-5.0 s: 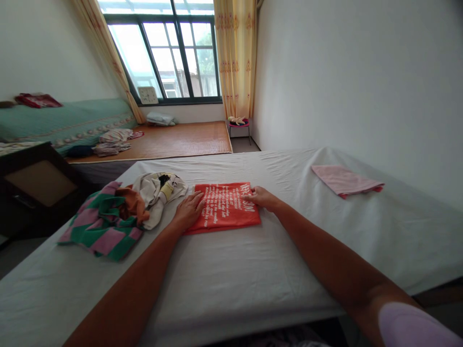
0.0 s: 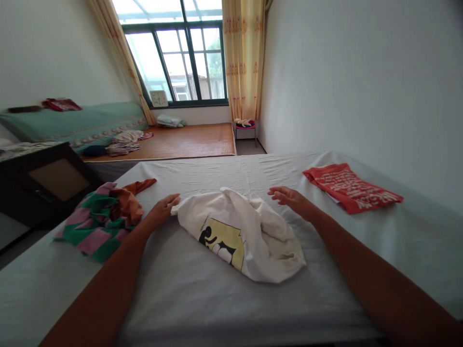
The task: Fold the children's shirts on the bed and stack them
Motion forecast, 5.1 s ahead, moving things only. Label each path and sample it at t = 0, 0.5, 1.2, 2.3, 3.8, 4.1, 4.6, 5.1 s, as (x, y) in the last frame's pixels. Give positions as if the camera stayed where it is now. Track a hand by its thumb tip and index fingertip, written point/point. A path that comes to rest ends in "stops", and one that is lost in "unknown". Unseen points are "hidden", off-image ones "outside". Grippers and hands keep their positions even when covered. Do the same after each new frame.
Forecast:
white shirt with cartoon print: (237, 233) (235, 207) (236, 202) (239, 188) (244, 206) (240, 207) (232, 220) (233, 216)
left hand: (181, 199)/(182, 196) (169, 196)/(168, 194) (181, 205)/(182, 198) (191, 207)/(197, 204) (186, 208)/(191, 207) (184, 208)/(190, 207) (178, 196)/(182, 189) (185, 206)/(190, 190)
right hand: (274, 195)/(268, 190) (292, 185)/(291, 182) (264, 219)/(263, 212) (291, 187)/(290, 185) (273, 185)/(271, 179) (251, 184)/(253, 177) (251, 224)/(254, 227) (240, 201)/(240, 197)

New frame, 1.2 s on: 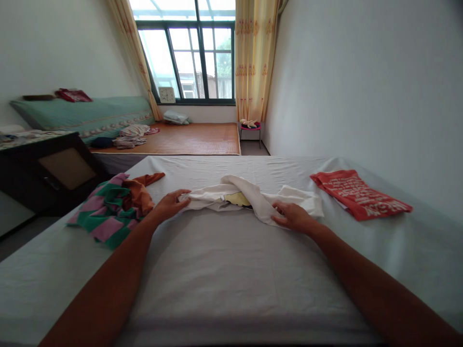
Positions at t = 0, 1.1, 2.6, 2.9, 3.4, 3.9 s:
white shirt with cartoon print: (245, 200) (248, 187) (252, 205) (247, 206) (241, 217) (241, 213)
left hand: (192, 200)/(191, 193) (202, 202)/(207, 199) (196, 202)/(201, 202) (194, 203)/(199, 202) (189, 191)/(193, 184) (195, 201)/(199, 186)
right hand: (272, 219)/(271, 212) (301, 189)/(300, 187) (282, 186)/(280, 180) (259, 183)/(261, 177) (263, 221)/(265, 224) (252, 199)/(250, 194)

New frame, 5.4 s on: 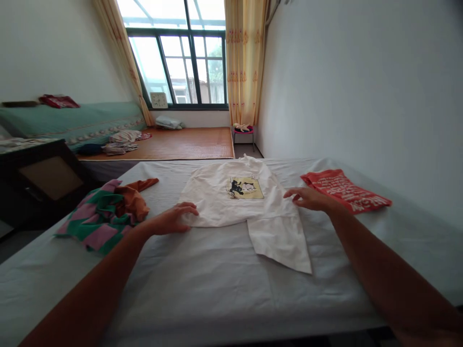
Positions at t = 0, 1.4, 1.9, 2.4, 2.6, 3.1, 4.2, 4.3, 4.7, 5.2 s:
white shirt with cartoon print: (245, 198) (239, 186) (237, 189) (240, 196) (240, 197) (240, 197) (241, 194) stops
left hand: (189, 228)/(199, 216) (189, 188)/(187, 189) (191, 195)/(189, 182) (183, 205)/(187, 195) (182, 206)/(185, 195) (204, 201)/(209, 198) (254, 192)/(254, 185) (253, 191)/(253, 184) (245, 194)/(250, 194) (254, 198)/(257, 199)
right hand: (293, 202)/(283, 198) (285, 187)/(282, 193) (286, 199)/(281, 187) (297, 211)/(295, 213) (298, 212)/(298, 216) (278, 204)/(274, 198) (285, 192)/(280, 193) (287, 188)/(283, 190) (293, 188)/(285, 188) (285, 189)/(287, 194)

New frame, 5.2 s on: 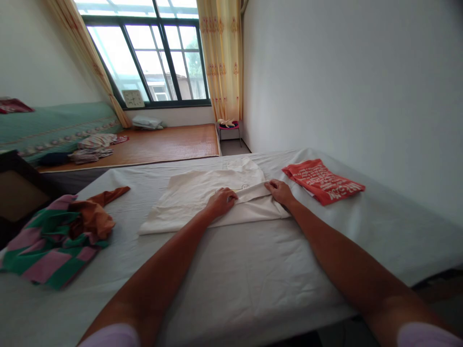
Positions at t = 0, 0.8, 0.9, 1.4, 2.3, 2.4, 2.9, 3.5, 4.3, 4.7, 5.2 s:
white shirt with cartoon print: (217, 196) (214, 195) (214, 195) (214, 195) (213, 198) (213, 198) (219, 206) stops
left hand: (233, 199)/(237, 199) (237, 207)/(237, 196) (227, 207)/(228, 196) (171, 204)/(173, 196) (159, 208)/(162, 200) (158, 208)/(162, 200) (164, 210)/(166, 205) (206, 200)/(208, 192) (216, 192)/(217, 185) (219, 187)/(220, 180) (204, 184)/(202, 178)
right hand: (265, 186)/(267, 190) (249, 205)/(247, 195) (249, 206)/(247, 195) (250, 206)/(247, 196) (274, 209)/(256, 207) (274, 207)/(259, 208) (273, 193)/(269, 200) (231, 199)/(227, 193) (244, 189)/(242, 183) stops

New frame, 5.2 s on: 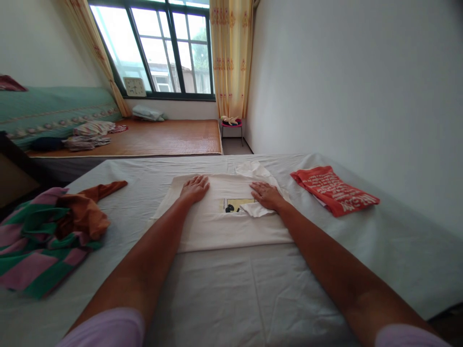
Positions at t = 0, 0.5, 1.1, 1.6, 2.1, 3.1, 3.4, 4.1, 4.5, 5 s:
white shirt with cartoon print: (224, 210) (224, 210) (224, 210) (224, 210) (224, 210) (228, 210) (228, 210) (228, 223) (226, 224) (231, 222)
left hand: (208, 184)/(206, 177) (191, 189)/(189, 181) (187, 190)/(187, 183) unknown
right hand: (253, 193)/(250, 185) (253, 192)/(251, 185) (236, 198)/(233, 189) (253, 192)/(254, 182) (270, 182)/(270, 180) (261, 173)/(262, 169) (257, 173)/(257, 172) (287, 230)/(276, 223) (298, 241)/(286, 230) (284, 205)/(280, 206)

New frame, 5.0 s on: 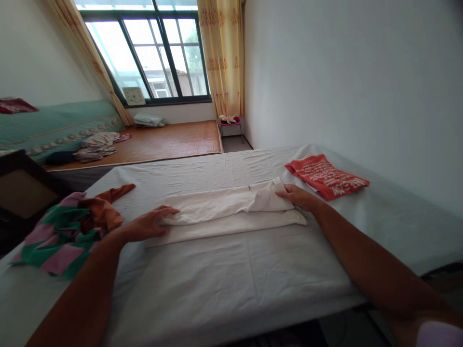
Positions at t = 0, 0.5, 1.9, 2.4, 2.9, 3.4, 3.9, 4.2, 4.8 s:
white shirt with cartoon print: (227, 211) (226, 211) (225, 211) (225, 212) (225, 212) (225, 212) (225, 212) (223, 213) (211, 215)
left hand: (168, 228)/(179, 213) (257, 217)/(257, 206) (250, 216)/(251, 217) (253, 219)/(252, 205) (217, 207)/(215, 196) (182, 214)/(184, 201) (177, 215)/(182, 204) unknown
right hand: (274, 192)/(271, 194) (276, 192)/(272, 195) (284, 207)/(276, 210) (257, 206)/(253, 195) (263, 202)/(261, 192) (263, 201)/(261, 192) (281, 197)/(284, 186) (281, 201)/(285, 194) (241, 195)/(244, 176)

